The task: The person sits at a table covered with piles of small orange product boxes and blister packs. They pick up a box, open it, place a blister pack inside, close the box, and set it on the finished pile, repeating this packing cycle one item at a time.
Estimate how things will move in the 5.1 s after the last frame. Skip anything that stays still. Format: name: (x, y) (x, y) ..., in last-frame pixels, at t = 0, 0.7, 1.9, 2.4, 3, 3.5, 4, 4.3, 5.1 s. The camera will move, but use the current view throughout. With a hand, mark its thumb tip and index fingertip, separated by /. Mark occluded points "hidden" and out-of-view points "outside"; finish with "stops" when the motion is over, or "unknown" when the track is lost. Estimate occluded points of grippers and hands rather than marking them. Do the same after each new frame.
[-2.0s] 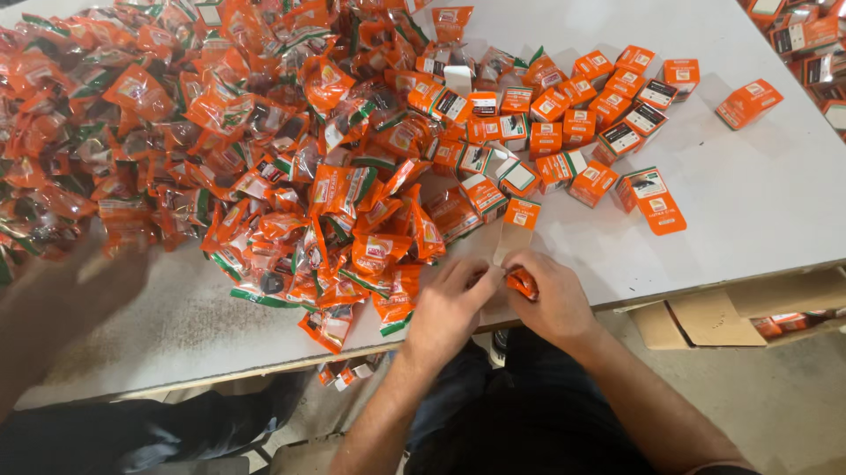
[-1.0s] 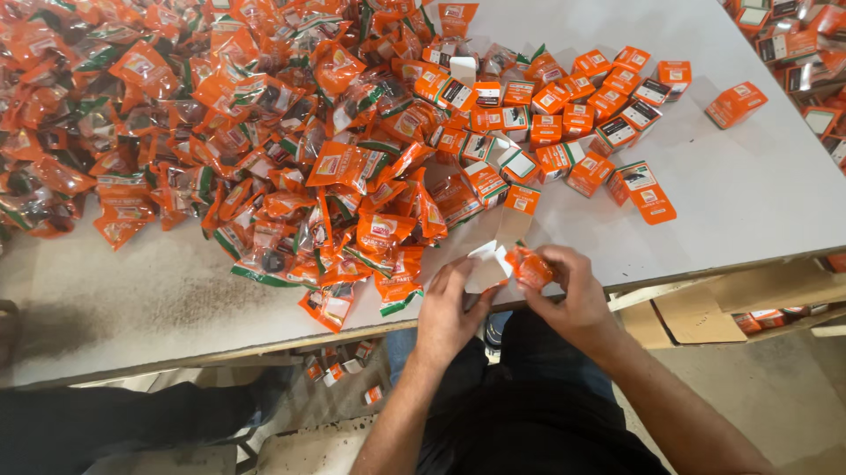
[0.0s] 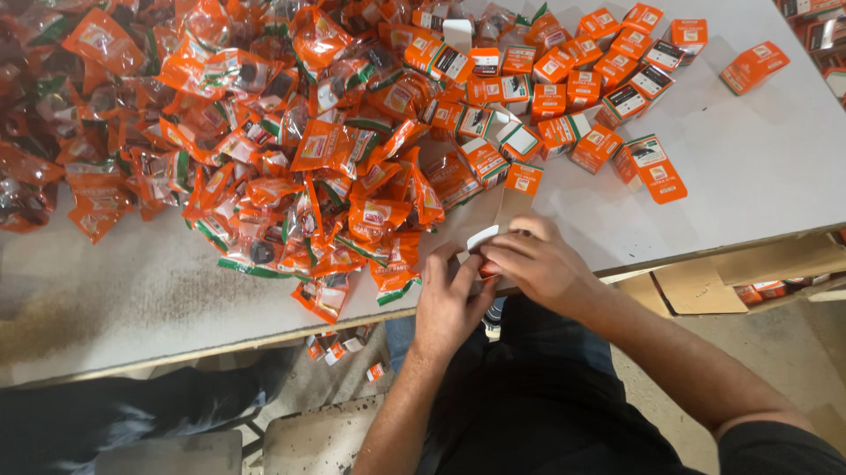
small orange box: (484, 256) (487, 256) (490, 261) (538, 252) (612, 171) stops
small orange box: (521, 189) (521, 189) (521, 189) (521, 189) (508, 197) (477, 284) (406, 302) (443, 259) (482, 260)
orange plastic packet: hidden hidden hidden hidden hidden hidden (483, 229) (480, 263) hidden
left hand: (490, 285)/(477, 257) (490, 288)/(488, 269) (492, 285)/(471, 269) (495, 300)/(495, 279) (501, 300)/(495, 286) (502, 300)/(461, 273) (437, 322)/(398, 305) (470, 278)/(433, 269) (497, 280)/(471, 249)
right hand: (496, 270)/(486, 249) (517, 271)/(511, 245) (497, 280)/(491, 264) (547, 274)/(537, 259) (531, 203)/(497, 190) (496, 267)/(502, 257) (481, 240)/(460, 213) (482, 293)/(469, 241) (519, 249)/(516, 235)

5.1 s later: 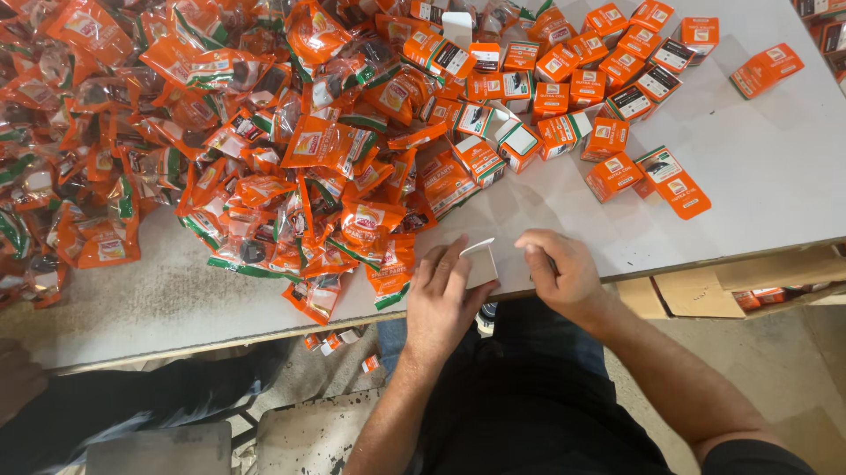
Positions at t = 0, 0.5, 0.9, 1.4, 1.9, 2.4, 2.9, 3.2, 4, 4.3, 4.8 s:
small orange box: (477, 265) (487, 275) (486, 258) (482, 258) (486, 257) (489, 257) (486, 262) (483, 274) (578, 224) (615, 191) (670, 206)
orange plastic packet: hidden hidden (540, 241) (490, 263) (487, 266) (489, 260) hidden hidden hidden hidden hidden
left hand: (492, 283)/(466, 252) (473, 307)/(473, 270) (490, 282)/(468, 248) (492, 288)/(478, 253) (491, 296)/(476, 275) (485, 287)/(486, 267) (488, 288)/(482, 275) (481, 287)/(460, 260) (524, 258)/(547, 228) (570, 155)/(608, 115) (669, 255)/(696, 200)
right hand: (516, 252)/(514, 238) (500, 259)/(500, 247) (520, 263)/(538, 219) (488, 275)/(488, 250) (491, 276)/(492, 256) (498, 275)/(515, 236) (492, 262)/(492, 238) (489, 290)/(480, 259) (555, 245)/(565, 214) (587, 194)/(601, 155) (682, 139)/(697, 91)

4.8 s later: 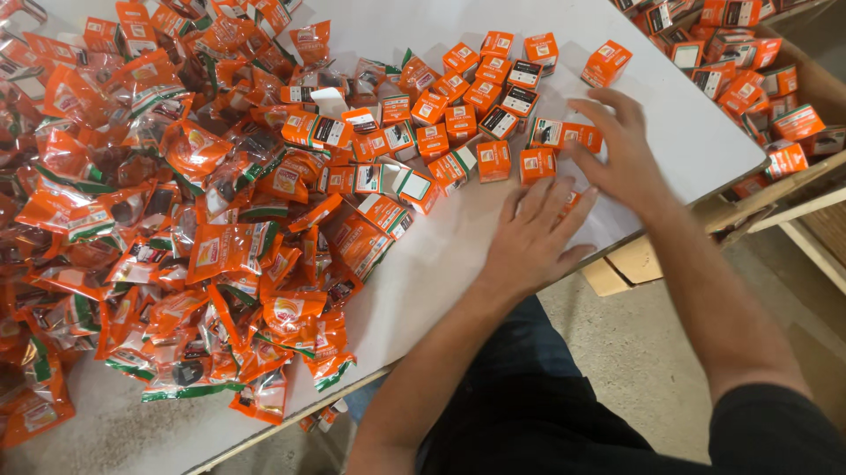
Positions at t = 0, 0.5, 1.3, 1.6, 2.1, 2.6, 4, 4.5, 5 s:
small orange box: (568, 205) (537, 165) stops
small orange box: (562, 136) (545, 263) (408, 302) (424, 312) (426, 306) (420, 301) (418, 300) (419, 300) (430, 294)
orange plastic packet: hidden hidden hidden (475, 283) hidden hidden (426, 307) (425, 308) (434, 301)
left hand: (586, 246)/(587, 193) (507, 295)/(511, 264) (433, 315)/(396, 301) (435, 339)/(416, 305) (415, 334)/(411, 320) (420, 333)/(399, 312) (437, 322)/(406, 298) (433, 325)/(412, 304) (437, 321)/(427, 307)
right hand: (557, 143)/(554, 99) (522, 280)/(501, 246) (458, 290)/(424, 281) (445, 293)/(446, 262) (430, 282)/(431, 272) (427, 278)/(427, 270) (432, 304)/(419, 295) (432, 310)/(436, 292) (454, 314)/(441, 283)

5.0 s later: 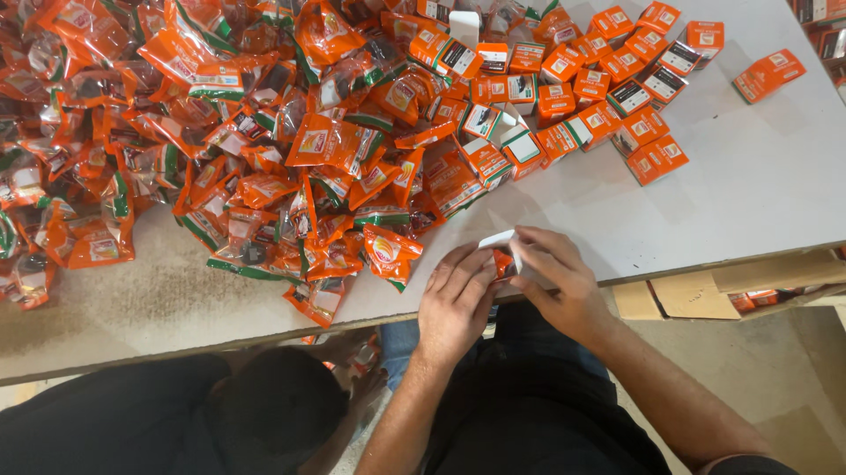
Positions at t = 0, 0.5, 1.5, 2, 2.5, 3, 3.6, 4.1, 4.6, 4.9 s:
small orange box: (500, 255) (495, 270) (626, 178) (684, 155) stops
small orange box: (524, 152) (524, 152) (473, 241) (449, 284) (451, 271) (464, 239) (490, 271) (491, 270) (487, 255) (477, 252)
orange plastic packet: (452, 183) (452, 183) (452, 183) (452, 183) hidden hidden (522, 260) (528, 271) (535, 283) (481, 258)
left hand: (496, 283)/(494, 266) (490, 285)/(472, 268) (570, 186)/(572, 132) (472, 315)/(447, 269) (470, 302)/(448, 260) (486, 270)/(461, 232) (474, 304)/(493, 267) (495, 316)/(482, 270) (486, 282)/(473, 237) (487, 285)/(470, 242)
right hand: (515, 282)/(515, 247) (505, 293)/(496, 264) (614, 193)/(615, 174) (456, 223)/(442, 193) (444, 194)/(430, 156) (525, 141)/(514, 147) (498, 257)/(501, 235) (499, 244)/(505, 238) (514, 311)/(537, 269) (488, 268)/(484, 252)

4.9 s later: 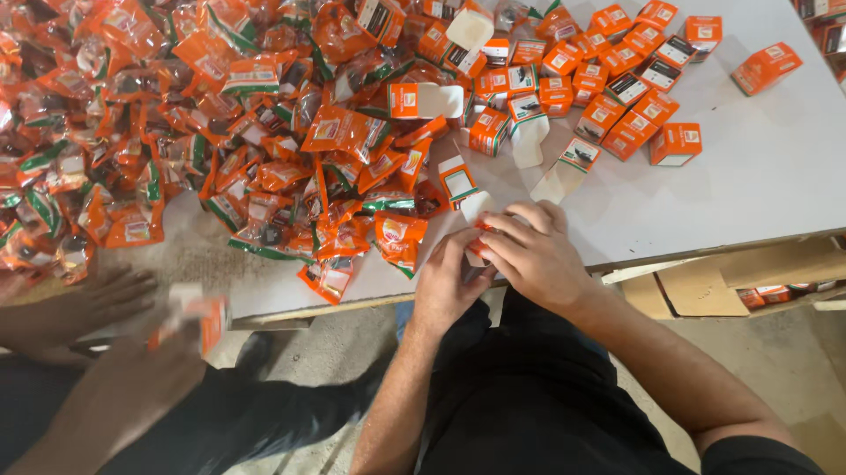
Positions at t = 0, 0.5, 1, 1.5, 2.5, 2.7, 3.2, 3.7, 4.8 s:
small orange box: (478, 237) (488, 242) (487, 241) (483, 238) (491, 261) (504, 260) (650, 166) stops
small orange box: (571, 165) (571, 165) (571, 165) (571, 165) (571, 165) (571, 165) (571, 165) (573, 164) (487, 249)
orange plastic packet: (399, 240) (399, 240) (399, 240) (399, 240) (399, 240) (399, 240) (474, 267) (641, 242) (526, 234)
left hand: (490, 271)/(473, 229) (496, 277)/(476, 233) (489, 274)/(472, 244) (484, 270)/(482, 248) (486, 281)/(486, 260) (482, 286)/(476, 265) (465, 282)/(458, 268) (546, 196)/(551, 179) (469, 254)/(458, 249)
right hand: (489, 254)/(485, 237) (502, 265)/(492, 246) (494, 265)/(490, 246) (493, 258)/(485, 241) (496, 289)/(492, 265) (515, 281)/(501, 264) (509, 276)/(498, 230) (645, 231)/(650, 201) (506, 243)/(508, 221)

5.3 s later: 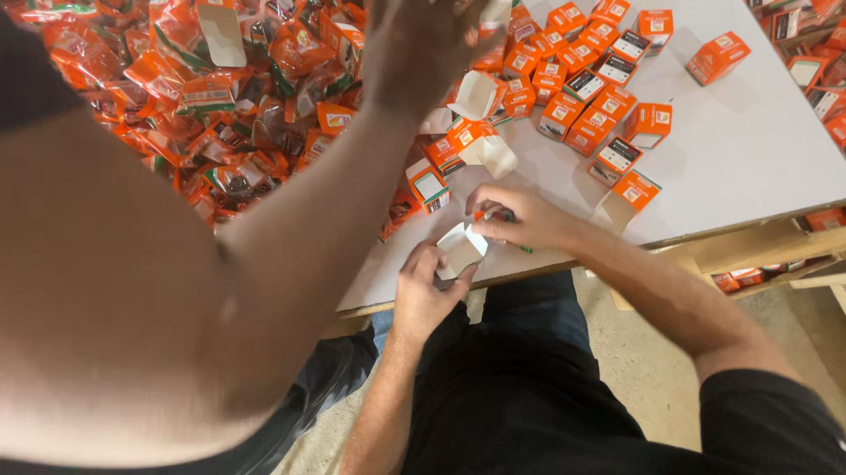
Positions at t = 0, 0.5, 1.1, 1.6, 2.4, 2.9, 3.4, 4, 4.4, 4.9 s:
small orange box: (460, 251) (448, 249) (460, 249) (463, 240) (468, 257) (471, 257) (699, 86) stops
small orange box: hidden hidden hidden hidden hidden hidden (459, 237) (506, 307) (441, 277) (436, 275)
orange plastic packet: (500, 218) (457, 242) (468, 250) (468, 244) hidden hidden hidden hidden hidden hidden
orange plastic packet: hidden hidden hidden hidden hidden hidden hidden hidden (407, 232) (519, 296)
left hand: (476, 267)/(446, 257) (470, 272)/(439, 228) (479, 283)/(459, 245) (467, 272)/(464, 251) (472, 276)/(444, 258) (463, 282)/(453, 261) (482, 249)/(483, 238) (521, 324)/(493, 280) (447, 296)/(435, 251) (447, 294)/(423, 250)
right hand: (476, 225)/(473, 210) (467, 276)/(466, 248) (477, 274)/(473, 246) (488, 253)/(493, 212) (479, 269)/(470, 250) (476, 281)/(467, 264) (670, 160)/(690, 132) (512, 291)/(509, 274) (392, 203)/(377, 191) (534, 258)/(523, 246)

